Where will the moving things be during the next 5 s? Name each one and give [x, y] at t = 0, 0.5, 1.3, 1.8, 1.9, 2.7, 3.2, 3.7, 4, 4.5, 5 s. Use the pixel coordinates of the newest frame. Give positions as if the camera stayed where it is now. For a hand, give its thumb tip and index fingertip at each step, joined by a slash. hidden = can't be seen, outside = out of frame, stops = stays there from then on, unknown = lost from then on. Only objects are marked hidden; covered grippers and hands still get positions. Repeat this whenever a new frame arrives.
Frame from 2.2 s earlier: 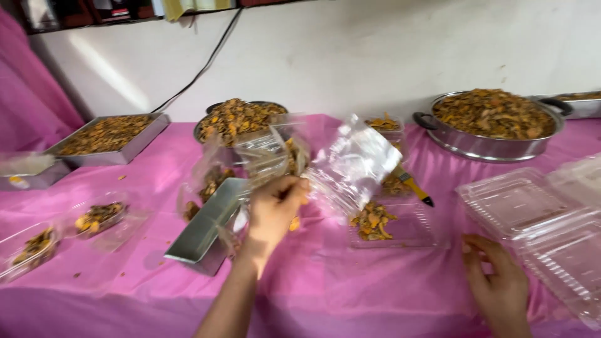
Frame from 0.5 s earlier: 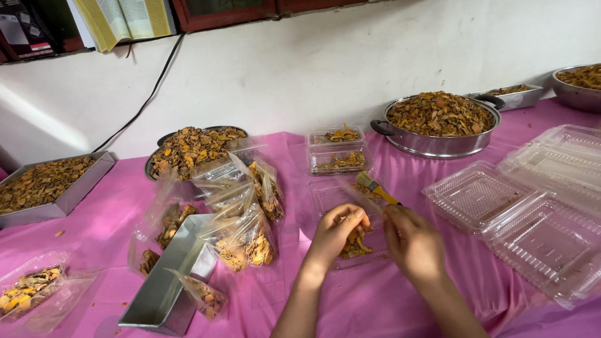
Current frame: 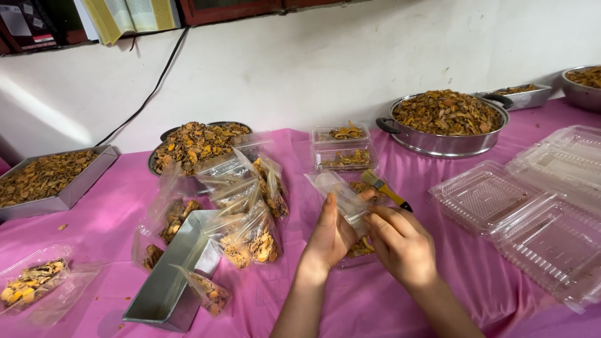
small clear zip bag: [340, 197] [338, 196] [346, 187] [356, 195] [358, 192] [350, 204] [340, 194] [337, 193] [355, 178] [386, 258] [378, 222]
left hand: [332, 195]/[370, 194] [345, 201]/[355, 186] [355, 205]/[366, 187] [359, 203]/[339, 180] [341, 200]/[339, 179] [343, 205]/[359, 192] [335, 193]/[341, 193] [335, 191]/[343, 201] [353, 196]/[354, 189] [372, 253]/[394, 212] [377, 240]/[374, 194]
right hand: [370, 223]/[371, 214] [369, 208]/[370, 205] [363, 208]/[359, 199] [364, 202]/[363, 192] [359, 205]/[358, 197] [378, 213]/[373, 201] [378, 210]/[379, 190] [348, 215]/[355, 212] [375, 201]/[371, 195] [405, 260]/[387, 265] [396, 242]/[380, 228]

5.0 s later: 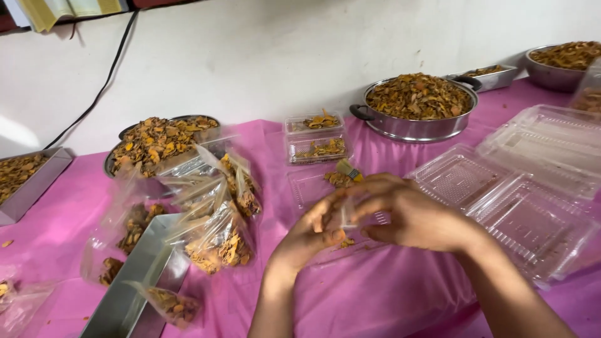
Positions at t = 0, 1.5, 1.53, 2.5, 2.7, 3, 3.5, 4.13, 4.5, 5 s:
small clear zip bag: [347, 216] [332, 214] [333, 213] [331, 201] [331, 197] [323, 193] [310, 194] [323, 218] [333, 215] [302, 192]
left hand: [345, 235]/[343, 187] [343, 237]/[320, 199] [345, 237]/[321, 198] [343, 222]/[318, 180] [345, 221]/[316, 180] [335, 216]/[309, 180] [328, 209]/[295, 181] [336, 241]/[314, 204] [342, 239]/[322, 203] [323, 207]/[293, 180]
right hand: [366, 235]/[350, 222] [349, 198]/[351, 187] [349, 194]/[353, 185] [350, 197]/[348, 179] [346, 193]/[339, 176] [342, 175]/[327, 157] [328, 230]/[326, 211] [353, 213]/[350, 203] [346, 205]/[333, 183] [348, 189]/[338, 169]

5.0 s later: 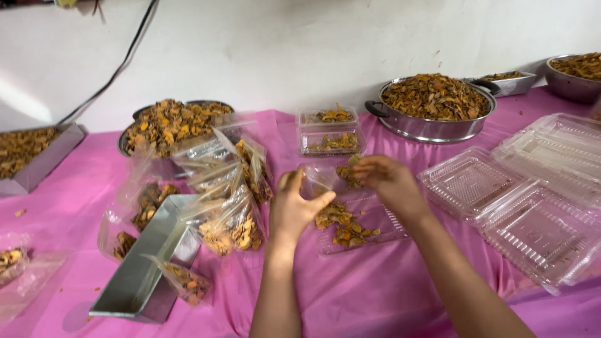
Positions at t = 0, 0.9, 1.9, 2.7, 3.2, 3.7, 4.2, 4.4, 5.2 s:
small clear zip bag: [318, 183] [334, 201] [334, 195] [315, 187] [298, 183] [320, 196] [335, 207] [342, 210] [351, 204]
bunch of dried orange root slices: hidden hidden hidden hidden hidden [337, 225] [366, 212] [375, 199] hidden
left hand: [339, 199]/[309, 171] [341, 223]/[325, 190] [342, 214]/[326, 183] [326, 202]/[308, 178] [311, 182]/[295, 164] [332, 213]/[314, 186] [342, 229]/[326, 198] [346, 232]/[333, 201] [356, 226]/[346, 197]
right hand: [364, 183]/[355, 163] [370, 195]/[367, 177] [350, 184]/[330, 172] unknown

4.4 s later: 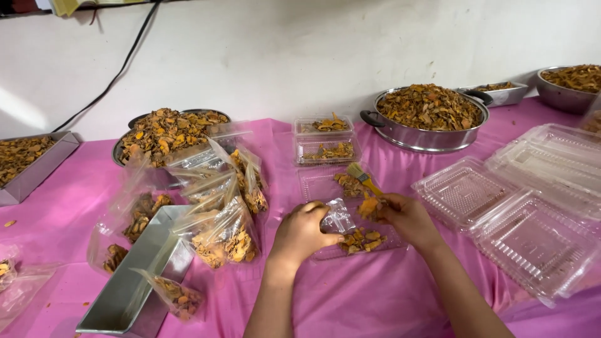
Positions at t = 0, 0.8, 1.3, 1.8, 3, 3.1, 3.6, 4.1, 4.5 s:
small clear zip bag: [337, 217] [346, 212] [343, 205] [342, 209] [334, 213] [337, 211] [343, 211] [339, 207] [341, 222]
left hand: [341, 239]/[329, 208] [352, 233]/[341, 204] [353, 224]/[339, 194] [346, 213]/[339, 192] [346, 230]/[328, 199] [348, 233]/[331, 202] [354, 229]/[340, 201] [352, 227]/[343, 202] [340, 214]/[348, 200]
right hand: [378, 209]/[372, 196] [356, 203]/[351, 192] [361, 192]/[349, 177] [369, 161]/[362, 148] [363, 240]/[356, 233] [369, 231]/[361, 224] [363, 198]/[355, 192] [357, 211]/[347, 190] [376, 200]/[348, 177]

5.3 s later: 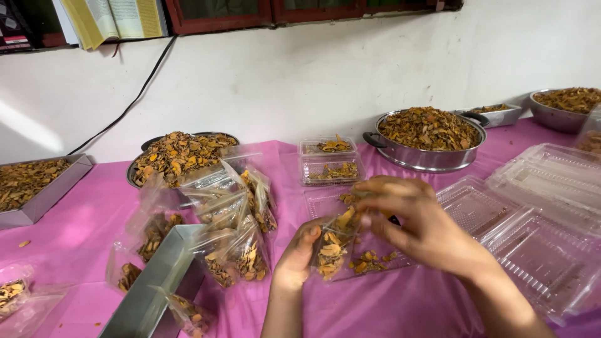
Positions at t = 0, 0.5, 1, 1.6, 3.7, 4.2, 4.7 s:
small clear zip bag: [335, 246] [322, 275] [321, 262] [331, 273] hidden hidden hidden
left hand: [319, 231]/[349, 226] [330, 236]/[356, 241] [310, 220]/[339, 220] [333, 240]/[350, 228] [341, 231]/[347, 223] [343, 234]/[349, 226] [342, 228]/[346, 221]
right hand: [363, 228]/[352, 215] [333, 288]/[330, 263] [337, 244]/[340, 241] [334, 241]/[330, 242] unknown

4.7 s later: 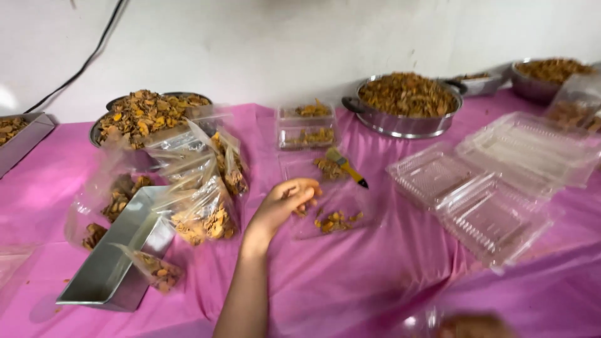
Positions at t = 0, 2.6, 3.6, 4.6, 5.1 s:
small clear zip bag: hidden [426, 275] [325, 191] [301, 189] [313, 206]
left hand: [311, 193]/[317, 187] [308, 189]/[304, 178] [345, 223]/[313, 166] [318, 203]/[291, 175] [319, 228]/[304, 190]

